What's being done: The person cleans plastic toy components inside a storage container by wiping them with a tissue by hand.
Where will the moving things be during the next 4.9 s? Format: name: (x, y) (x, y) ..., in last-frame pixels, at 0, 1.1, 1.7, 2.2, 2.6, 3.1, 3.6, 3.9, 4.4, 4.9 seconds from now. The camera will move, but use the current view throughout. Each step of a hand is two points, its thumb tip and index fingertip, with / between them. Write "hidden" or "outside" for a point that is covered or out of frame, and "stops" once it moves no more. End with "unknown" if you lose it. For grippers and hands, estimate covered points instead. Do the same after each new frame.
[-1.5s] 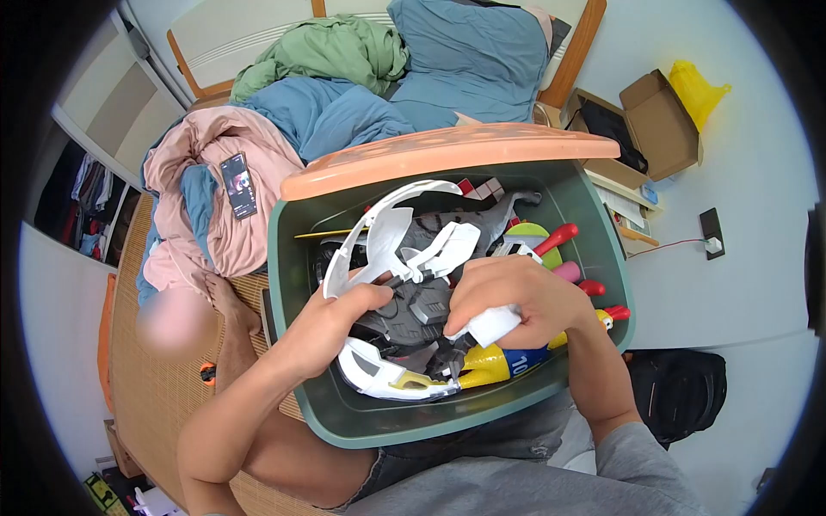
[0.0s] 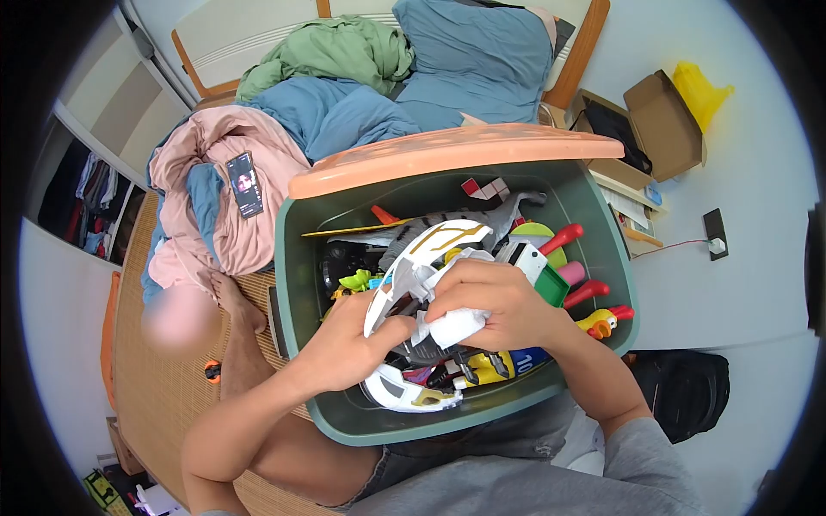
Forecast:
white tissue: (457, 326) (454, 347) (457, 338) (453, 344) (450, 340) (451, 325) (449, 338) (450, 336) (449, 341) (451, 348)
left hand: (408, 323)/(408, 316) (414, 319)/(412, 324) (411, 321)/(411, 320) (413, 320)/(410, 323) (409, 321)/(413, 320) (407, 310)/(408, 311) (409, 314)/(412, 314) (411, 314)/(412, 312) (418, 291)/(424, 314) (414, 280)/(420, 303)
right hand: (448, 334)/(437, 315) (449, 352)/(437, 338) (449, 345)/(437, 332) (449, 351)/(437, 337) (447, 346)/(439, 333) (447, 334)/(435, 318) (443, 343)/(431, 333) (442, 341)/(431, 329) (437, 346)/(428, 335) (446, 358)/(432, 340)

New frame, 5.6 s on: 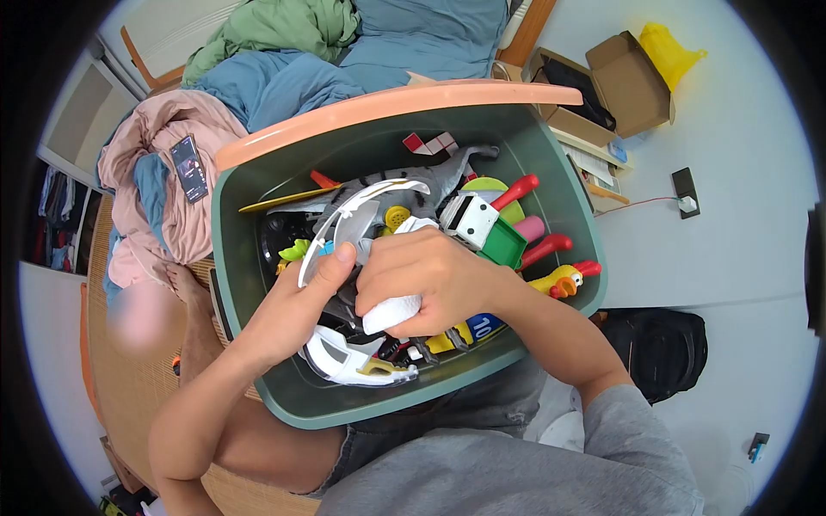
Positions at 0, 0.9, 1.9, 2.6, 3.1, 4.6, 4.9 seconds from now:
white, gray and gold plastic robot toy: (350, 289) (343, 280) (341, 277) (342, 276) (341, 278) (336, 247) (328, 252)
white tissue: (391, 313) (385, 309) (384, 290) (382, 273) (385, 290) (383, 272) (382, 273)
left hand: (345, 239)/(362, 262) (331, 231)/(352, 261) (329, 231)/(349, 256) (326, 228)/(347, 248) (323, 227)/(347, 246) (306, 259)/(313, 222) (264, 164)/(254, 121)
right hand: (390, 318)/(372, 310) (385, 317)/(364, 304) (380, 300)/(362, 286) (380, 286)/(362, 269) (378, 294)/(362, 282) (386, 290)/(355, 251) (382, 297)/(355, 256)

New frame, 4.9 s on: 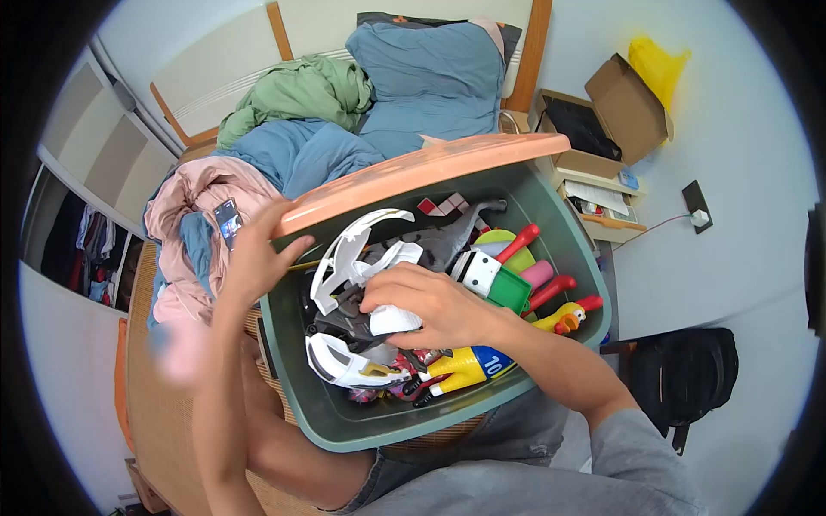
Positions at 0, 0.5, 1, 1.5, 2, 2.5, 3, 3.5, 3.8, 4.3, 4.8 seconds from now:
white, gray and gold plastic robot toy: (351, 304) (353, 305) (352, 317) (351, 319) (350, 318) (355, 307) (357, 314) (355, 317) (351, 320) (349, 322) (351, 327)
orange storage box lid: (421, 169) (318, 154) (280, 187) (272, 192) (276, 178) (269, 201) stops
left hand: (299, 235)/(288, 200) (178, 266)/(175, 256) (222, 324)/(221, 317) (230, 317)/(213, 306) (236, 306)/(211, 283) (329, 332)/(335, 294) (342, 323)/(356, 296) (340, 325)/(354, 300) (337, 326)/(352, 302) (332, 328)/(349, 303) (329, 325)/(348, 300)
right hand: (396, 338)/(371, 307) (399, 336)/(373, 303) (397, 338)/(370, 307) (392, 340)/(365, 310) (396, 342)/(369, 313) (403, 332)/(376, 304) (388, 337)/(372, 306) (387, 320)/(371, 304) (379, 337)/(368, 318) (384, 327)/(370, 312) (386, 333)/(371, 320)

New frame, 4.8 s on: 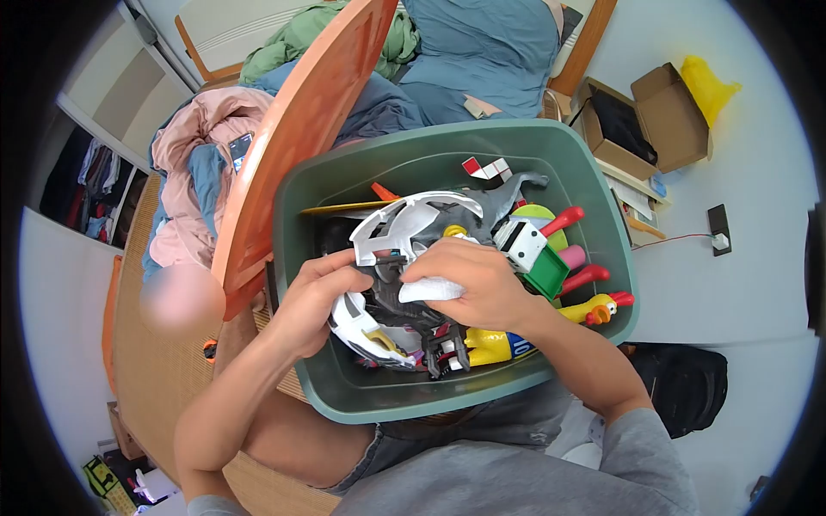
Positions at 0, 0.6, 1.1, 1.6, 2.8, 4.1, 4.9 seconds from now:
white, gray and gold plastic robot toy: (390, 286) (391, 289) (393, 297) (393, 297) (393, 273) (407, 236) (426, 280)
white tissue: (430, 290) (426, 294) (431, 306) (432, 289) (453, 276) (488, 281) (509, 283)
left hand: (365, 281)/(388, 254) (361, 283)/(386, 262) (364, 286)/(389, 270) (362, 277)/(386, 264) (343, 258)/(373, 246) (362, 252)/(366, 233) (389, 290)/(385, 257)
right hand: (428, 298)/(416, 280) (423, 303)/(411, 297) (426, 303)/(412, 297) (430, 292)/(416, 285) (442, 281)/(432, 275) (459, 230)/(460, 205) (467, 216)/(437, 225)

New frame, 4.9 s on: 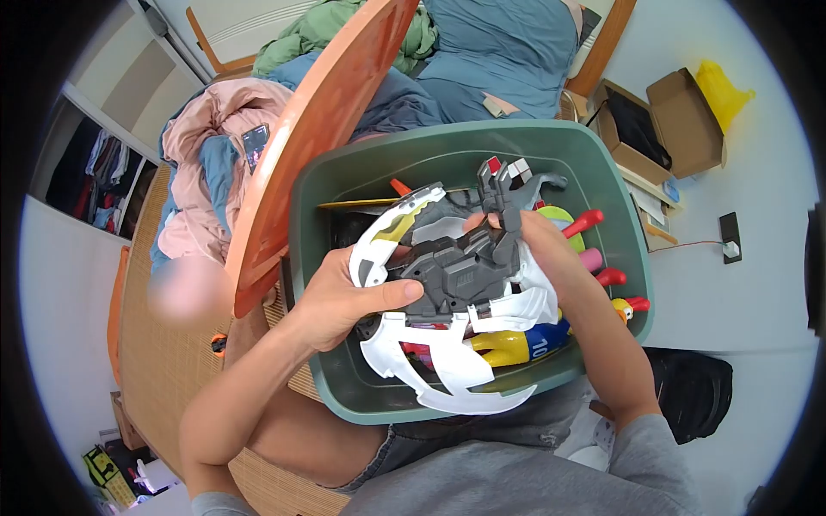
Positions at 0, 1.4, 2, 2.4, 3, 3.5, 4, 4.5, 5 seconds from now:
white, gray and gold plastic robot toy: (452, 281) (439, 282) (447, 285) (443, 285) (451, 277) (457, 275) (454, 308) (439, 318) (424, 324)
white tissue: (534, 286) (464, 264) (484, 265) (457, 281) (464, 286) (501, 258) (483, 287) (468, 280) (444, 311)
left hand: (417, 290)/(409, 256) (420, 272)/(414, 254) (426, 291)/(411, 257) (429, 299)/(414, 259) (430, 294)/(415, 249) (437, 298)/(425, 243) (449, 340)/(434, 297) (442, 333)/(417, 287) (426, 331)/(412, 285)
right hand: (495, 217)/(464, 224) (487, 303)/(471, 285) (502, 275)/(485, 255) (475, 308)/(456, 293) (482, 310)/(459, 295) (508, 274)/(504, 246) (483, 301)/(489, 271) (457, 306)/(458, 276) (446, 329)/(443, 308)

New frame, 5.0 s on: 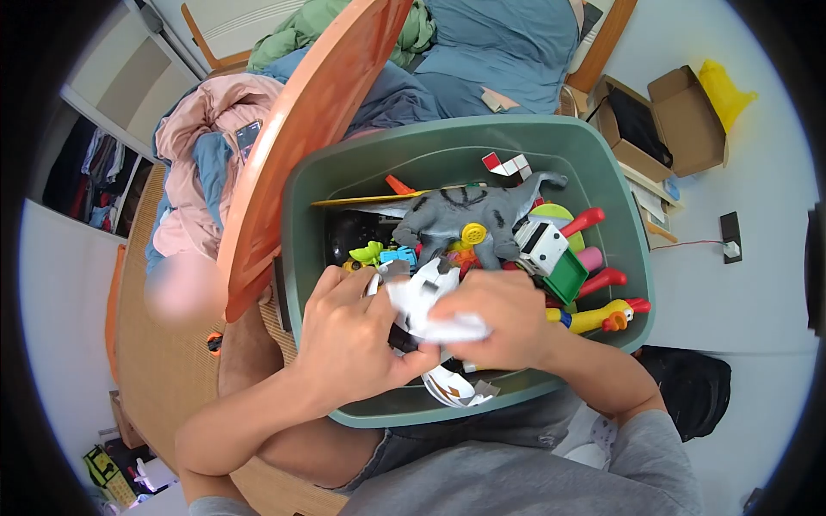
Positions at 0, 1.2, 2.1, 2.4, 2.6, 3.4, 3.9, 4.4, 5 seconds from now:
white tissue: (439, 316) (440, 323) (439, 330) (451, 306) (464, 281) (462, 271) (429, 309) (429, 313) (436, 326)
left hand: (420, 336)/(406, 288) (427, 337)/(403, 306) (423, 342)/(396, 305) (424, 339)/(401, 295) (426, 337)/(404, 292) (410, 314)/(394, 268) (392, 259)/(404, 246) (403, 257)/(413, 240) (397, 247)/(407, 237)
right hand: (441, 334)/(438, 314) (442, 340)/(438, 320) (439, 348)/(434, 327) (446, 325)/(444, 304) (448, 293)/(453, 274) (453, 282)/(454, 259) (447, 321)/(427, 302) (445, 324)/(423, 302) (441, 335)/(430, 322)

